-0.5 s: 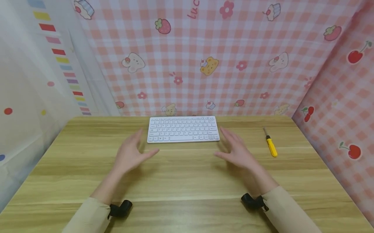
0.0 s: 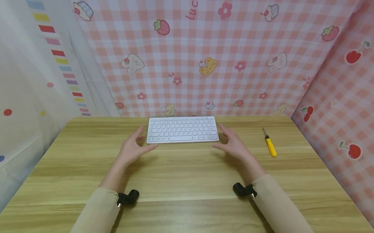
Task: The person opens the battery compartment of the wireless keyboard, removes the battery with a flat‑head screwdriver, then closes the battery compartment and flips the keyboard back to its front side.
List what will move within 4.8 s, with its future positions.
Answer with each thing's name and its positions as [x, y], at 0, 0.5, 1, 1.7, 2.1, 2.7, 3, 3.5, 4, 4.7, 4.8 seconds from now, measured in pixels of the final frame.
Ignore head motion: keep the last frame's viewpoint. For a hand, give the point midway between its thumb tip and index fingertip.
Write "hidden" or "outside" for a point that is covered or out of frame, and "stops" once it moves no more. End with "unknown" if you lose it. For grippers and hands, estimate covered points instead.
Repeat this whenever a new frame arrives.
white wireless keyboard: [182, 129] [182, 129] [182, 131] [185, 141] [188, 148] [189, 162] [190, 165] stops
left hand: [151, 134] [155, 132] [156, 133] [154, 141] [152, 149] [151, 161] [151, 163] [151, 164] [153, 162] [182, 153] [189, 155]
right hand: [214, 133] [213, 130] [211, 129] [216, 136] [220, 141] [225, 154] [226, 156] stops

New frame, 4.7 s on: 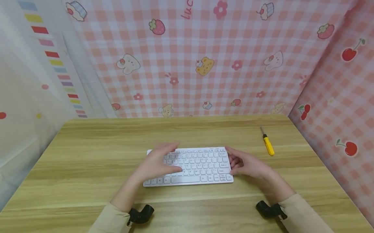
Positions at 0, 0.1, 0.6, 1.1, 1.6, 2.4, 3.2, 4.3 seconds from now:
white wireless keyboard: [188, 166] [188, 166] [188, 166] [187, 167] [188, 167] [191, 161] [209, 148] [211, 135]
left hand: [180, 154] [187, 155] [212, 160] [223, 163] [226, 166] [231, 156] [237, 131] [207, 110]
right hand: [225, 157] [225, 157] [227, 158] [236, 154] [239, 151] [241, 146] [229, 147] [221, 149]

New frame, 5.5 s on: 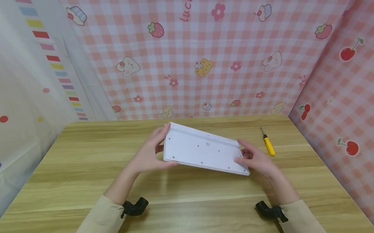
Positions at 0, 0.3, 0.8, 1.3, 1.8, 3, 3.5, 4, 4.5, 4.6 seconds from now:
white wireless keyboard: [205, 150] [200, 157] [192, 165] [189, 168] stops
small white battery cover: [231, 141] [228, 144] [220, 147] [216, 150] [215, 152] [214, 154] stops
left hand: [174, 141] [165, 149] [154, 159] [151, 162] [151, 162] [158, 156] [174, 151] [183, 151] [184, 153] [184, 153]
right hand: [233, 148] [231, 149] [226, 151] [223, 155] [222, 156] [222, 150] [215, 150] [213, 151] stops

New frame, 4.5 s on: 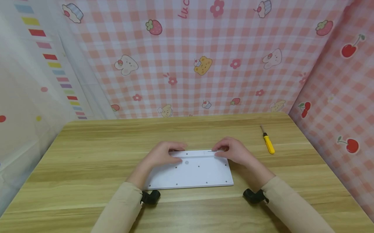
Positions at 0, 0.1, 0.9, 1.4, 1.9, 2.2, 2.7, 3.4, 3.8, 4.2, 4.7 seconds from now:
small white battery cover: [212, 153] [212, 153] [212, 152] [217, 147] [236, 141] [238, 141] stops
right hand: [213, 151] [212, 151] [211, 150] [216, 144] [233, 138] [235, 139] [235, 139] [240, 134] [256, 130] [261, 134] [262, 139]

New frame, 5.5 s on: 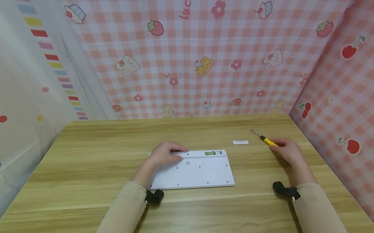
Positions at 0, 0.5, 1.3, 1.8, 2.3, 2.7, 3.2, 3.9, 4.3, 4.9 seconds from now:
yellow-handled screwdriver: [266, 140] [269, 136] [247, 138] [238, 140] [231, 141] [227, 141] [230, 140] [234, 142] stops
right hand: [265, 141] [266, 137] [247, 135] [236, 136] [229, 138] [224, 138] [227, 138] [233, 137] stops

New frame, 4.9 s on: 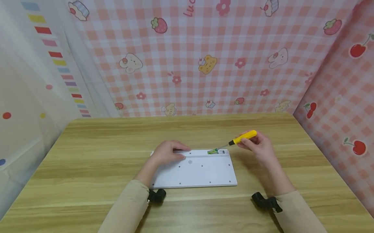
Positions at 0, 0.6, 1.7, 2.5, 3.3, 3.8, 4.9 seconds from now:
yellow-handled screwdriver: [238, 139] [252, 133] [278, 136] [274, 141] stops
right hand: [238, 136] [252, 132] [276, 135] [271, 141] [267, 142] [263, 135] [212, 149]

